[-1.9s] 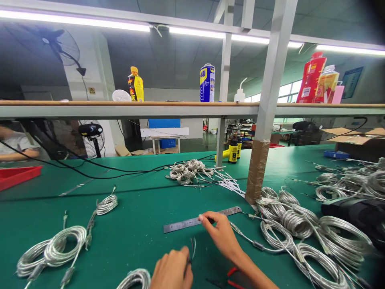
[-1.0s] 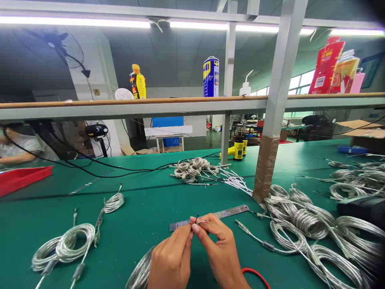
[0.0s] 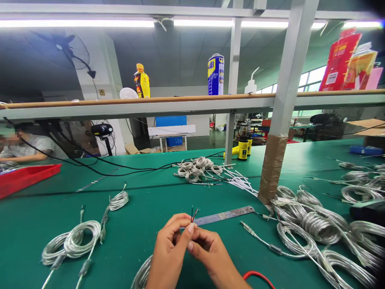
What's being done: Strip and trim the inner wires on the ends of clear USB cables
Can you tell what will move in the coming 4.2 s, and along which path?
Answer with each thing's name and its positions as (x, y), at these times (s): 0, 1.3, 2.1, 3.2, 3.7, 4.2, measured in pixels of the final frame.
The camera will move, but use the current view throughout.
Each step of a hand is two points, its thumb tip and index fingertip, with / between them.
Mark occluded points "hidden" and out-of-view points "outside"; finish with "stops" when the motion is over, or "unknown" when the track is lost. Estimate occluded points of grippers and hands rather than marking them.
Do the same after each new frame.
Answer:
red-handled scissors: (253, 280) (253, 280) (235, 265) (220, 257) (220, 254) (237, 284)
coiled clear USB cable: (144, 275) (146, 278) (149, 277) (149, 276) (150, 276) (154, 276)
left hand: (194, 225)/(199, 230) (197, 229)/(201, 236) (200, 230)/(204, 242) (203, 235)/(205, 248) (202, 234)/(205, 245) (210, 241)/(211, 257)
right hand: (189, 246)/(186, 249) (184, 278)/(192, 273) (248, 270)/(242, 270) (205, 260)/(227, 264) (206, 250)/(228, 264) (209, 230)/(205, 220)

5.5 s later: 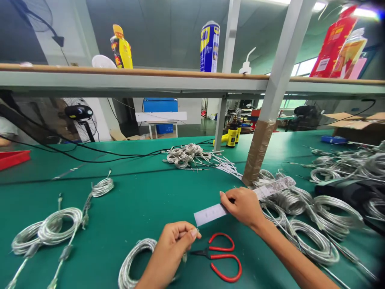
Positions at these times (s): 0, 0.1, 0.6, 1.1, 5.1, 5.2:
steel ruler: (245, 200) (247, 205) (243, 209) (242, 211) (192, 202) (192, 202)
coiled clear USB cable: (140, 263) (140, 265) (144, 263) (144, 264) (65, 200) (65, 200)
left hand: (199, 226)/(201, 240) (200, 228)/(202, 241) (201, 234)/(204, 247) (202, 236)/(204, 250) (158, 218)/(164, 219) (165, 219)/(171, 219)
right hand: (221, 192)/(232, 209) (225, 196)/(234, 213) (223, 199)/(232, 215) (224, 200)/(237, 218) (151, 249)/(155, 258) (173, 230)/(175, 239)

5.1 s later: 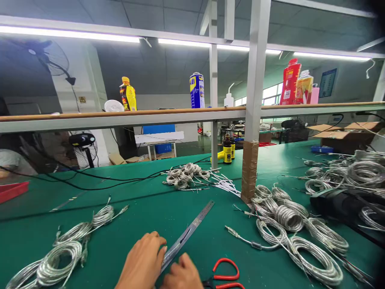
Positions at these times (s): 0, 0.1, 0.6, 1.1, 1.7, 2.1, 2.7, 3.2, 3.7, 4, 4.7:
left hand: (160, 245)/(166, 245) (167, 245)/(174, 246) (190, 240)/(188, 249) (187, 242)/(186, 243) (189, 233)/(190, 250) (185, 236)/(193, 237) (182, 230)/(187, 234) (182, 231)/(186, 237) (184, 228)/(187, 238) (184, 229)/(187, 236) (188, 240)/(190, 249)
right hand: (154, 281)/outside (176, 258)/(178, 268) (189, 233)/(183, 251) (186, 228)/(183, 235) (187, 230)/(186, 235) (186, 228)/(186, 236) (176, 245)/(172, 244) (173, 249)/(171, 252) (172, 259)/(178, 262) (173, 261)/(181, 264) (172, 267)/(174, 280)

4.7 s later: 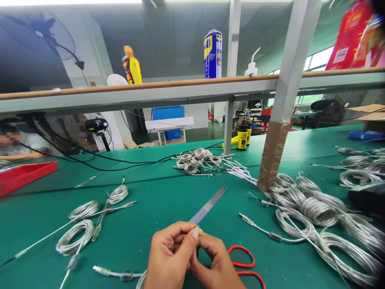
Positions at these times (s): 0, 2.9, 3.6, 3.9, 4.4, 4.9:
red-handled scissors: (240, 268) (240, 268) (240, 268) (240, 268) (240, 268) (231, 269)
coiled clear USB cable: (146, 281) (131, 273) (137, 277) (142, 280) (141, 282) (164, 282)
left hand: (201, 230)/(204, 239) (205, 241)/(202, 260) (205, 233)/(203, 234) (201, 226)/(203, 233) (202, 223)/(205, 234) (194, 215)/(198, 224)
right hand: (183, 256)/(186, 267) (201, 234)/(200, 238) (200, 219)/(200, 228) (201, 216)/(199, 225) (199, 212)/(199, 224) (245, 272)/(230, 261)

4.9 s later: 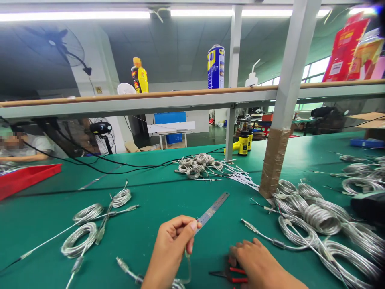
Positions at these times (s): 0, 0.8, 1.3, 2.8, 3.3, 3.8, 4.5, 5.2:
red-handled scissors: (235, 275) (229, 253) (218, 246) (233, 256) stops
coiled clear USB cable: (171, 283) (170, 281) (171, 278) (159, 287) outside (132, 241) (146, 285) (130, 283)
left hand: (199, 219)/(202, 228) (208, 228)/(209, 240) (172, 203)/(177, 204) unknown
right hand: (249, 279)/(233, 267) (215, 259)/(222, 252) (211, 244)/(221, 250) (158, 238)/(156, 258) (127, 236)/(125, 261) (125, 218)/(115, 233) (181, 232)/(179, 252) (186, 225)/(189, 240)

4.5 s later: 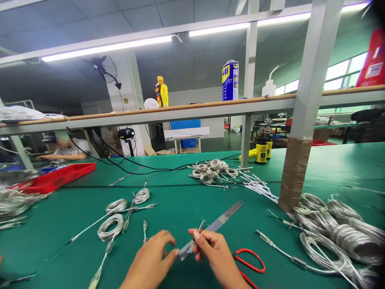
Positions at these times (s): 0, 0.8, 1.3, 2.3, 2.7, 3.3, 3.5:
coiled clear USB cable: (165, 269) (152, 266) (152, 265) stops
left hand: (172, 252)/(176, 253) (205, 238)/(206, 242) (206, 233)/(210, 246) (200, 224)/(204, 236) (197, 226)/(201, 240) (201, 225)/(202, 237) (202, 225)/(203, 236)
right hand: (195, 230)/(192, 248) (200, 225)/(201, 239) (202, 221)/(205, 237) (199, 220)/(201, 231) (200, 221)/(201, 226) (199, 221)/(199, 229) (201, 219)/(199, 226)

